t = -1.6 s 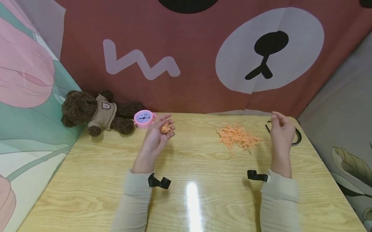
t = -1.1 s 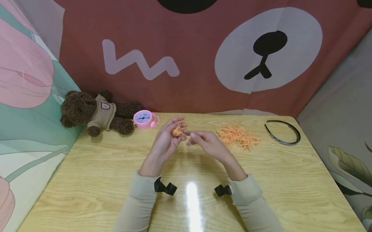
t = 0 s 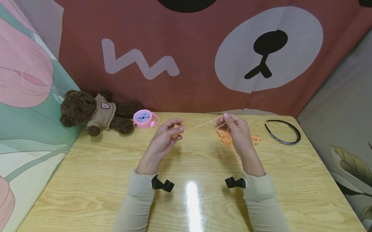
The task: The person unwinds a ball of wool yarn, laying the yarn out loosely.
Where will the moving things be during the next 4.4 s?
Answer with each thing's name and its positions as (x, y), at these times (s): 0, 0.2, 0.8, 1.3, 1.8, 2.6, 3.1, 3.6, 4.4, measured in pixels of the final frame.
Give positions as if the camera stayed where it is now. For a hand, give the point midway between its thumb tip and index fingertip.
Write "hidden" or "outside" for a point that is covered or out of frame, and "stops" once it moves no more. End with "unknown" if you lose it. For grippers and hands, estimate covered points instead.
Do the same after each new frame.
orange wool yarn ball: (176, 132) (174, 132) (168, 135) (168, 135) (168, 130) (158, 131) (159, 130) (177, 136) (180, 132)
left hand: (183, 124) (182, 123) (176, 120) (176, 120) (172, 121) (163, 117) (164, 117) (185, 123) (189, 128)
right hand: (224, 118) (231, 116) (259, 109) (289, 110) (305, 114) (304, 118) (302, 119) (270, 113) (203, 137)

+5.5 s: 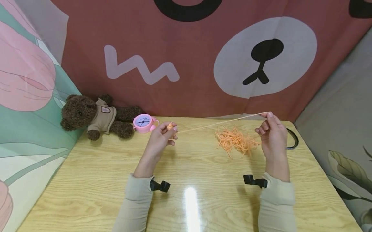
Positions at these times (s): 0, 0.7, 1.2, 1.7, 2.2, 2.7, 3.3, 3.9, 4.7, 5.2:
orange wool yarn ball: (170, 128) (170, 132) (160, 127) (153, 125) (166, 131) (178, 134) (175, 133) (172, 128) (165, 126) (160, 128)
left hand: (178, 127) (174, 126) (170, 125) (165, 121) (169, 119) (183, 123) (178, 124) (173, 123) (166, 119) (162, 118)
right hand: (268, 114) (280, 115) (282, 116) (292, 118) (265, 115) (203, 124) (204, 134) (239, 117) (265, 113) (304, 118)

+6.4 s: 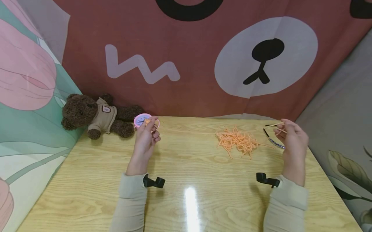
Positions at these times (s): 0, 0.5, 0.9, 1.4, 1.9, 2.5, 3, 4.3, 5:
orange wool yarn ball: (148, 121) (157, 123) (177, 127) (179, 127) (176, 126) (174, 125) (168, 124) (159, 123) (149, 122)
left hand: (157, 119) (167, 120) (188, 126) (190, 127) (186, 126) (181, 125) (171, 122) (159, 116) (146, 116)
right hand: (287, 120) (265, 117) (215, 125) (194, 130) (199, 133) (219, 122) (241, 116) (294, 116) (310, 123)

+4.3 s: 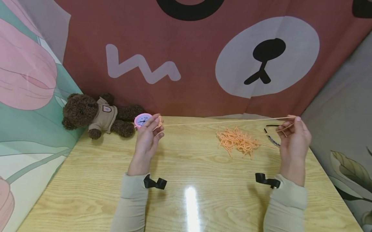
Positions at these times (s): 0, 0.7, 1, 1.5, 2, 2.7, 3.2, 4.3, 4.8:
orange wool yarn ball: (159, 123) (149, 121) (163, 121) (183, 127) (181, 126) (174, 121) (166, 120) (159, 124) (151, 123)
left hand: (160, 116) (147, 116) (163, 117) (184, 123) (181, 122) (173, 119) (165, 116) (161, 118) (150, 116)
right hand: (295, 116) (311, 123) (285, 116) (217, 122) (195, 140) (216, 125) (244, 116) (283, 115) (294, 117)

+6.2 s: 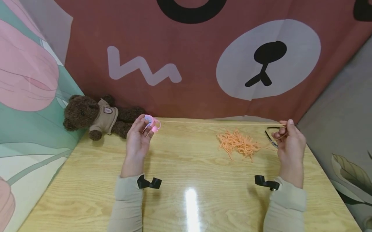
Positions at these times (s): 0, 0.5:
right hand: (288, 121) (275, 121)

